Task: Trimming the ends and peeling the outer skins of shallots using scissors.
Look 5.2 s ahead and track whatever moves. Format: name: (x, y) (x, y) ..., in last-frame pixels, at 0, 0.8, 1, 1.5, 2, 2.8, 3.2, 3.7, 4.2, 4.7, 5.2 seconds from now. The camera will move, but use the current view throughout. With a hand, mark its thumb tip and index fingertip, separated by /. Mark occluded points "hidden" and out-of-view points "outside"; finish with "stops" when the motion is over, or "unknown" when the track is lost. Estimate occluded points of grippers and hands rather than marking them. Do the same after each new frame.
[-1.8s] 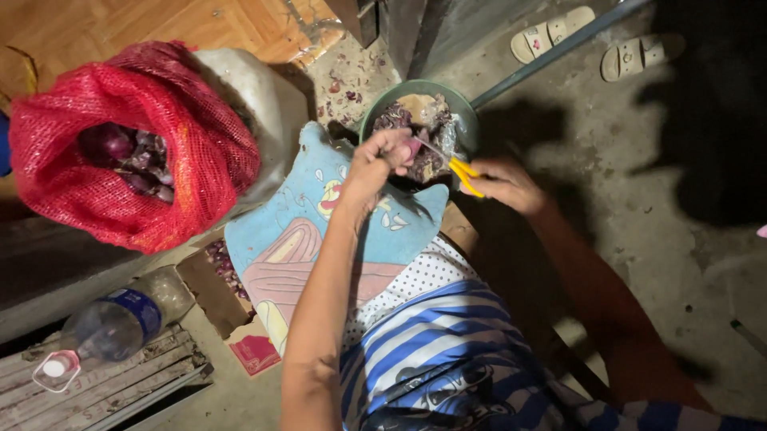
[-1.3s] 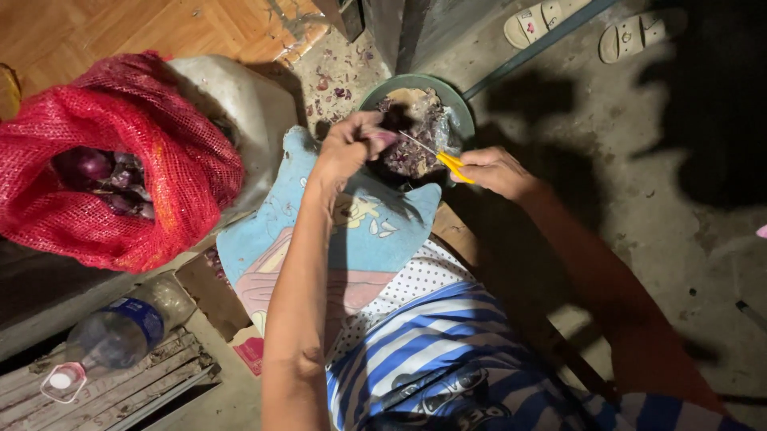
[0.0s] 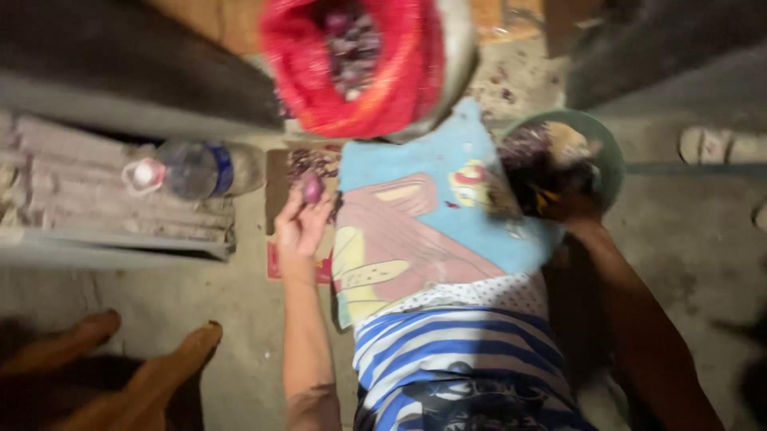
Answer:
yellow-handled scissors: (545, 199) (539, 205) (545, 207) (532, 198) (587, 186) (609, 223) (613, 243) (596, 245) (589, 262) (589, 249) (595, 251)
purple shallot: hidden hidden hidden hidden (493, 91) (600, 183) (613, 200) (596, 206) (585, 199) (581, 214) (579, 211)
left hand: (293, 195)/(301, 183) (343, 83)/(348, 53) (343, 58)/(331, 34) (340, 60)/(318, 20) (492, 122)/(490, 77) (593, 201)/(604, 169) (608, 217)/(617, 187) (591, 226)/(601, 181) (575, 201)/(580, 181) (578, 221)/(582, 195) (573, 219)/(586, 192)
right hand: (533, 206)/(546, 190) (540, 214)/(548, 210) (546, 220)/(555, 211) (538, 206)/(543, 200) (586, 206)/(590, 207) (596, 265)/(630, 240) (600, 274)/(607, 254) (593, 276)/(590, 289) (585, 293)/(591, 275) (577, 278)/(583, 271) (585, 279)/(581, 282)

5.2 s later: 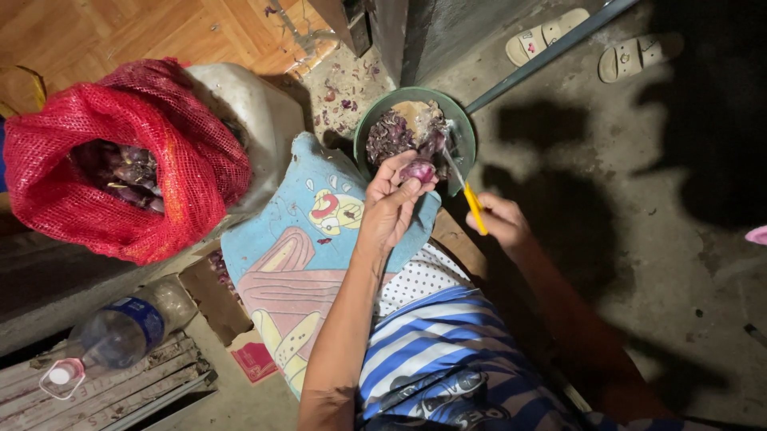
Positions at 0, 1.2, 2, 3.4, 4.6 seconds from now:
yellow-handled scissors: (466, 189) (454, 196) (455, 199) (462, 190) (441, 164)
purple shallot: (418, 172) (413, 171) (411, 168) (406, 176) (248, 277)
left hand: (417, 183)/(413, 154) (422, 186)/(411, 159) (420, 184)/(407, 159) (396, 161)/(393, 159) (251, 287)/(237, 262)
right hand: (472, 218)/(473, 220) (467, 223)/(468, 235) (463, 229)/(462, 231) (468, 213)/(475, 227) (449, 178)/(461, 175)

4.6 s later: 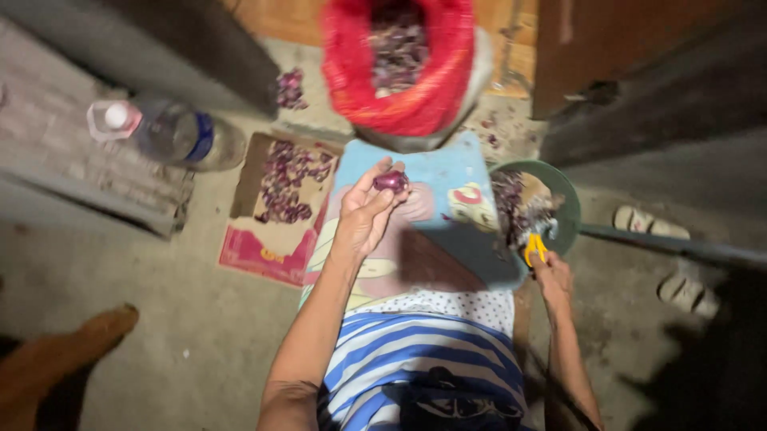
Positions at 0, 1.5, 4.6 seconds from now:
purple shallot: (391, 182) (257, 221) hidden
left hand: (390, 192)/(391, 163) (261, 228)/(254, 207) (287, 153)/(293, 151)

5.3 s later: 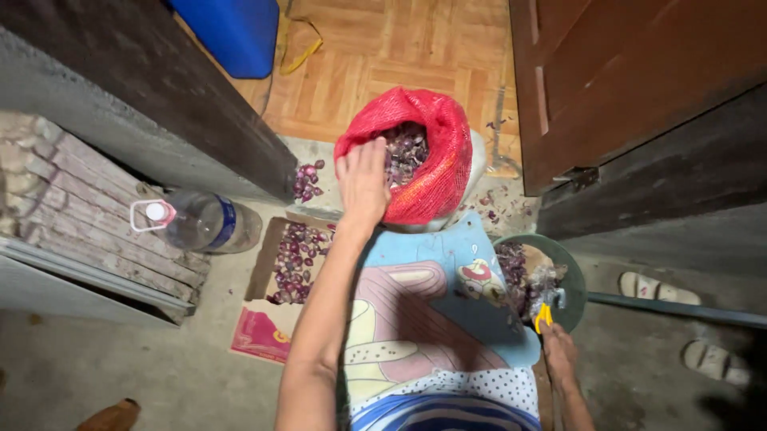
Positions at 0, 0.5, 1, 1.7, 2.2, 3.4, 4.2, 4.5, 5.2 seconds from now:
yellow-handled scissors: (543, 312) (541, 312) (532, 312) (554, 308) (584, 330) (568, 341) (583, 345) (590, 341) (580, 354)
purple shallot: hidden (385, 160) (390, 160) (477, 201) (589, 292) (577, 295) (580, 305) (569, 298) (575, 295)
left hand: (385, 176)/(386, 144) (393, 175)/(375, 150) (394, 175)/(382, 151) (477, 216)/(475, 187) (582, 306)/(602, 276) (574, 310)/(583, 285) (576, 314)/(590, 278) (566, 310)/(578, 278) (564, 290)/(579, 282)
right hand: (543, 321)/(539, 330) (538, 327)/(541, 323) (533, 322)/(535, 319) (546, 325)/(557, 318) (574, 356)/(589, 350) (563, 357)/(555, 355) (579, 368)/(581, 369) (585, 367)/(594, 371) (580, 381)/(588, 381)

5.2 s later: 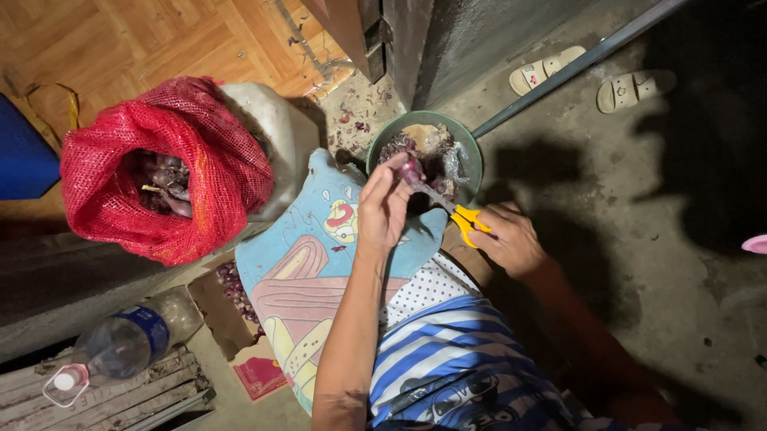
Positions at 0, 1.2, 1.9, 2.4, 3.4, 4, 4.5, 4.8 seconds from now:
purple shallot: (409, 170) (415, 175) stops
left hand: (396, 176)/(404, 156) (426, 188)/(418, 159) (421, 185)/(414, 160) (407, 178)/(415, 162) (407, 177)/(420, 166) (418, 184)/(419, 172) (423, 192)/(415, 168) (422, 191)/(414, 169)
right hand: (470, 234)/(477, 227) (457, 227)/(466, 224) (468, 221)/(474, 233) (456, 232)/(468, 227) (460, 232)/(457, 233) (460, 229)/(462, 233) (458, 232)/(471, 231) (460, 228)/(464, 228)

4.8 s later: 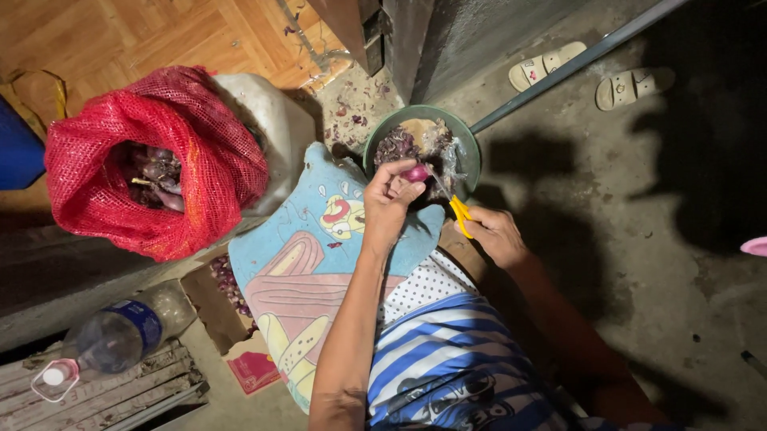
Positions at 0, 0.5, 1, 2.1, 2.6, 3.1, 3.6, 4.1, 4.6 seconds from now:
yellow-handled scissors: (454, 202) (462, 191) (474, 183) (449, 190) (442, 183) (434, 178) (432, 191) (429, 189) (381, 206)
purple shallot: (416, 174) (411, 175) (359, 204) hidden hidden hidden hidden hidden hidden
purple shallot: hidden hidden hidden hidden (153, 194) (263, 178) (310, 162) (298, 191) (310, 195)
left hand: (423, 187)/(415, 164) (421, 187)/(405, 164) (366, 212)/(353, 193) (146, 194)/(150, 186) (110, 204)/(101, 200) (233, 177)/(210, 150) (287, 159)/(294, 130) (287, 197)/(290, 164) (311, 210)/(292, 185)
right hand: (460, 225)/(464, 226) (464, 218)/(469, 210) (473, 202)/(470, 196) (455, 208)/(471, 203) (450, 201)/(459, 190) (440, 196)/(447, 188) (438, 212)/(446, 197) (431, 220)/(434, 209) (397, 234)/(398, 201)

